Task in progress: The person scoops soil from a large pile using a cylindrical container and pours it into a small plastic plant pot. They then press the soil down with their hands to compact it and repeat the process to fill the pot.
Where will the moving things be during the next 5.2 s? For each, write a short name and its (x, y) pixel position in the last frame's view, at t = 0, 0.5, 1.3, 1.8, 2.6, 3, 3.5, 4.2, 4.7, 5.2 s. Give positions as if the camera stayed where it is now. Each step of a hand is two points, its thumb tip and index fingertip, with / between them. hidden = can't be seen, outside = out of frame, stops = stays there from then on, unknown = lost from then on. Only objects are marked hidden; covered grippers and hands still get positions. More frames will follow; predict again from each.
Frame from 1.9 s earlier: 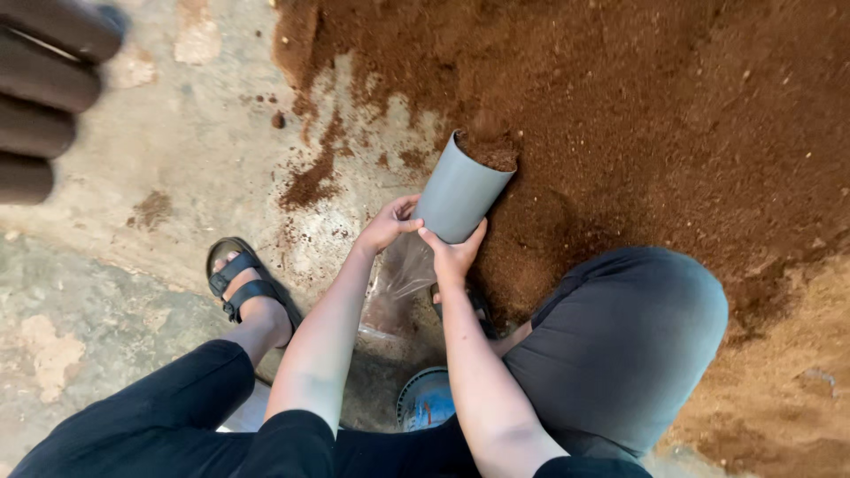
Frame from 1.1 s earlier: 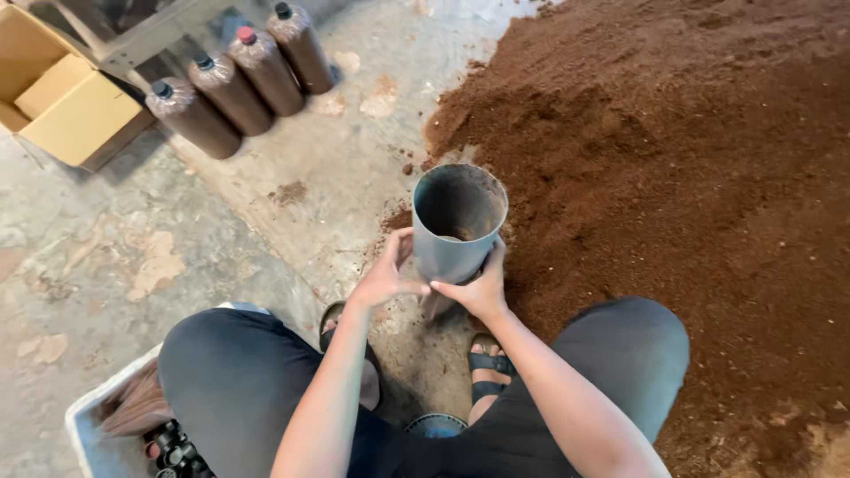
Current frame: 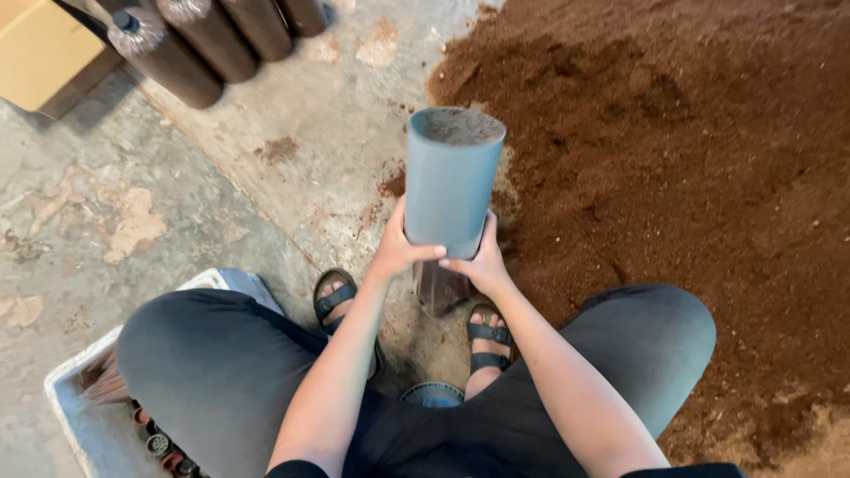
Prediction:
grey cylindrical pipe scoop: (452, 183) (487, 214) (494, 258) (519, 233) (553, 216) (511, 183) (447, 198) (457, 183) (462, 182) (481, 148)
clear plastic grow bag: (442, 285) (439, 279) (441, 308) (454, 279) (472, 269) (469, 262) (440, 263) (432, 256) (429, 257) (441, 253)
left hand: (452, 252)/(425, 186) (440, 236)/(449, 220) (468, 270)/(458, 272) (488, 241)/(481, 240) (512, 233)/(516, 213) (472, 234)/(472, 186) (449, 266)/(415, 180) (449, 251)/(416, 172) (455, 238)/(425, 170) (431, 211)/(437, 151)
right hand: (434, 262)/(474, 201) (447, 255)/(473, 244) (459, 264)/(478, 284) (481, 230)/(499, 252) (506, 228)/(541, 235) (469, 235)/(520, 201) (429, 263)/(451, 198) (489, 193)/(507, 175) (428, 246)/(475, 199) (447, 219)/(484, 175)

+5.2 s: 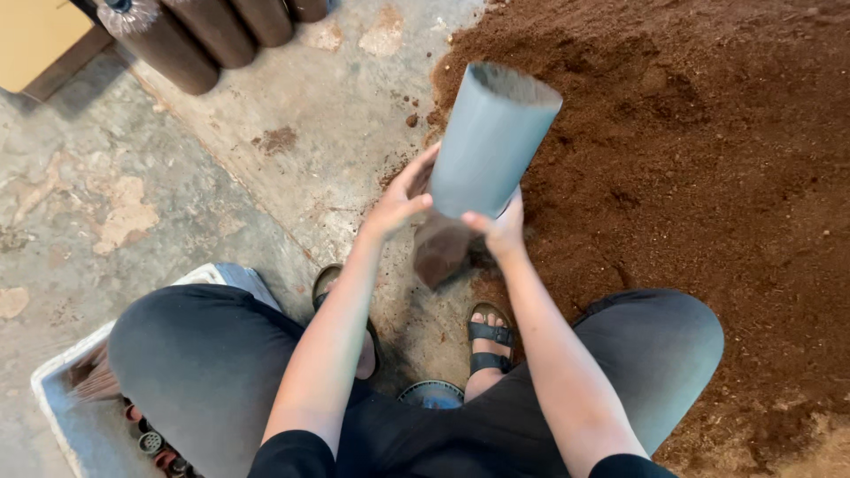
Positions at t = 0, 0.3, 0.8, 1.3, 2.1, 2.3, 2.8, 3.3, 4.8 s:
grey cylindrical pipe scoop: (490, 142) (500, 142) (483, 229) (530, 197) (565, 155) (585, 144) (546, 140) (484, 166) (499, 169)
clear plastic grow bag: (445, 250) (452, 251) (440, 313) (470, 272) (496, 227) (509, 216) (499, 212) hidden (457, 254)
left hand: (437, 207)/(443, 144) (426, 199)/(443, 219) (466, 237)/(452, 246) (521, 204)/(495, 217) (537, 178)/(527, 170) (550, 167)/(541, 154) (512, 196)/(522, 145) (474, 228)/(460, 153) (490, 199)/(468, 182)
right hand: (452, 215)/(490, 170) (484, 197)/(499, 183) (456, 247)/(464, 272) (499, 203)/(517, 234) (536, 156)/(562, 186) (546, 152)/(576, 176) (501, 197)/(559, 154) (469, 227)/(495, 161) (473, 216)/(496, 201)

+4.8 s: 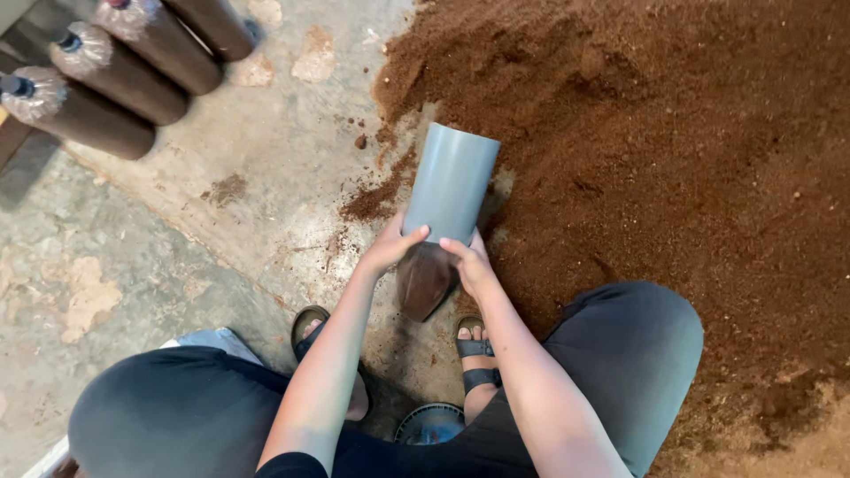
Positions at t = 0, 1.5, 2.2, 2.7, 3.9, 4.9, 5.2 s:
grey cylindrical pipe scoop: (452, 183) (486, 156) (538, 111) (484, 138) (441, 189) (448, 183) (430, 180)
clear plastic grow bag: (425, 279) (440, 253) (472, 203) (452, 235) (430, 263) (425, 262) (423, 261)
left hand: (443, 221)/(423, 202) (474, 177)/(456, 194) (507, 148)/(495, 132) (457, 216)/(457, 143) (439, 263)/(409, 192) (442, 248)/(412, 173) (436, 242)/(405, 171)
right hand: (434, 236)/(458, 212) (461, 178)/(482, 191) (496, 144)/(529, 139) (450, 210)/(494, 158) (517, 211)/(473, 183) (433, 246)/(475, 206) (416, 266)/(463, 189)

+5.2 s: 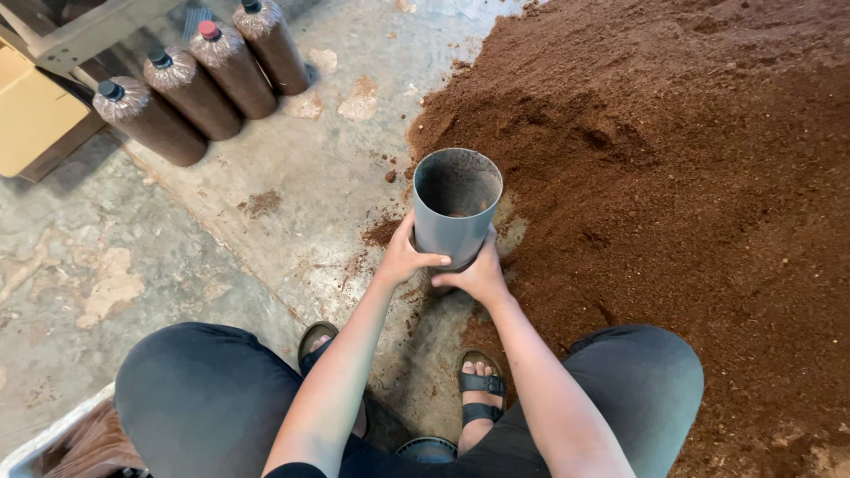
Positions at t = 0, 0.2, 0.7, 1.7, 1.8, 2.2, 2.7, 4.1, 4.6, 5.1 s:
grey cylindrical pipe scoop: (454, 210) (457, 210) (473, 200) (475, 223) (476, 216) (493, 178) (522, 153) (455, 232) (456, 229) (437, 226)
clear plastic grow bag: (440, 281) (440, 284) (445, 298) (435, 312) (436, 303) (445, 260) (467, 229) (446, 296) hidden hidden
left hand: (455, 263)/(434, 198) (454, 265)/(434, 201) (455, 249)/(437, 199) (455, 248)/(442, 250) (462, 240)/(448, 243) (478, 198)/(465, 202) (504, 179)/(490, 171) (451, 290)/(428, 216) (449, 293)/(430, 216) (447, 286)/(414, 219)
right hand: (432, 286)/(481, 223) (435, 275)/(482, 223) (445, 264)/(491, 222) (451, 238)/(482, 252) (454, 229)/(483, 243) (470, 190)/(488, 206) (496, 170)/(516, 180) (443, 296)/(475, 236) (441, 293)/(470, 234) (432, 293)/(467, 236)

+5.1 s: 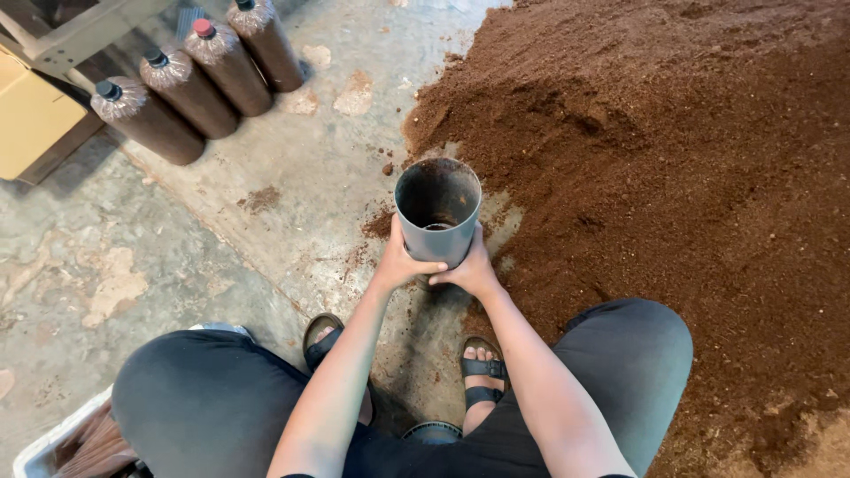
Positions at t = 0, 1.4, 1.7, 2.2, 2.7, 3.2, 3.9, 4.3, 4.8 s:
grey cylindrical pipe scoop: (437, 212) (453, 233) (472, 259) (507, 265) (524, 254) (587, 226) (513, 207) (470, 219) (448, 224)
clear plastic grow bag: hidden (427, 343) (430, 353) (438, 341) (451, 319) (502, 284) (482, 293) hidden hidden
left hand: (448, 270)/(414, 206) (427, 255)/(428, 279) (462, 280)/(453, 290) (479, 278)/(473, 285) (490, 266)/(485, 263) (539, 236)/(539, 222) (480, 275)/(481, 207) (457, 290)/(432, 207) (440, 286)/(416, 216)
right hand: (433, 278)/(467, 222) (432, 264)/(454, 273) (437, 279)/(467, 299) (470, 276)/(496, 304) (491, 262)/(511, 290) (543, 233)/(571, 258) (486, 260)/(530, 232) (440, 279)/(473, 228) (422, 285)/(461, 227)

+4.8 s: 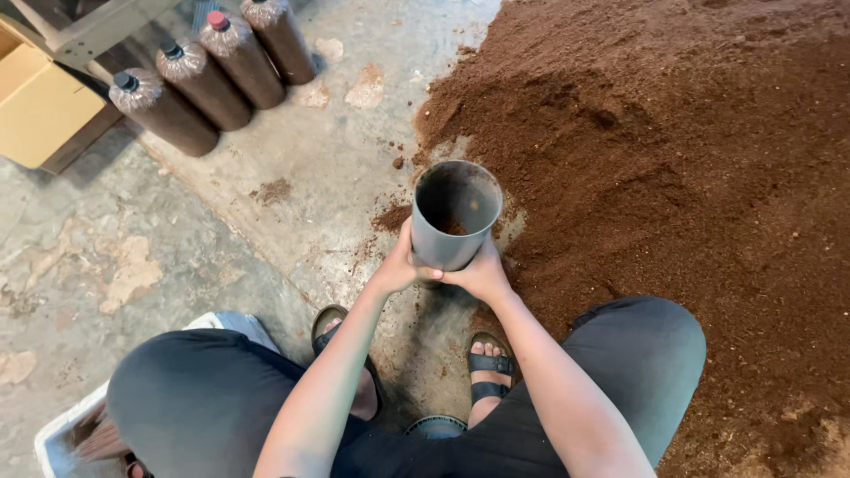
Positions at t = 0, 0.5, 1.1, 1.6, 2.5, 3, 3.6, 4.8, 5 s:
grey cylindrical pipe scoop: (454, 216) (449, 211) (461, 202) (459, 197) (453, 194) (474, 203) (500, 253) (529, 236) (537, 235)
clear plastic grow bag: hidden hidden (433, 276) (437, 273) (434, 271) (434, 311) (434, 325) (458, 296) (465, 294)
left hand: (445, 279)/(423, 208) (446, 279)/(417, 198) (446, 273)/(426, 187) (447, 266)/(422, 188) (448, 252)/(420, 185) (447, 232)/(441, 220) (479, 258)/(466, 270) (501, 246)/(486, 248) (507, 250)/(495, 249)
right hand: (427, 276)/(468, 219) (438, 274)/(469, 215) (437, 269)/(473, 215) (490, 225)/(471, 206) (429, 257)/(465, 207) (454, 239)/(479, 240) (464, 257)/(478, 284) (502, 238)/(508, 262) (507, 235)/(516, 258)

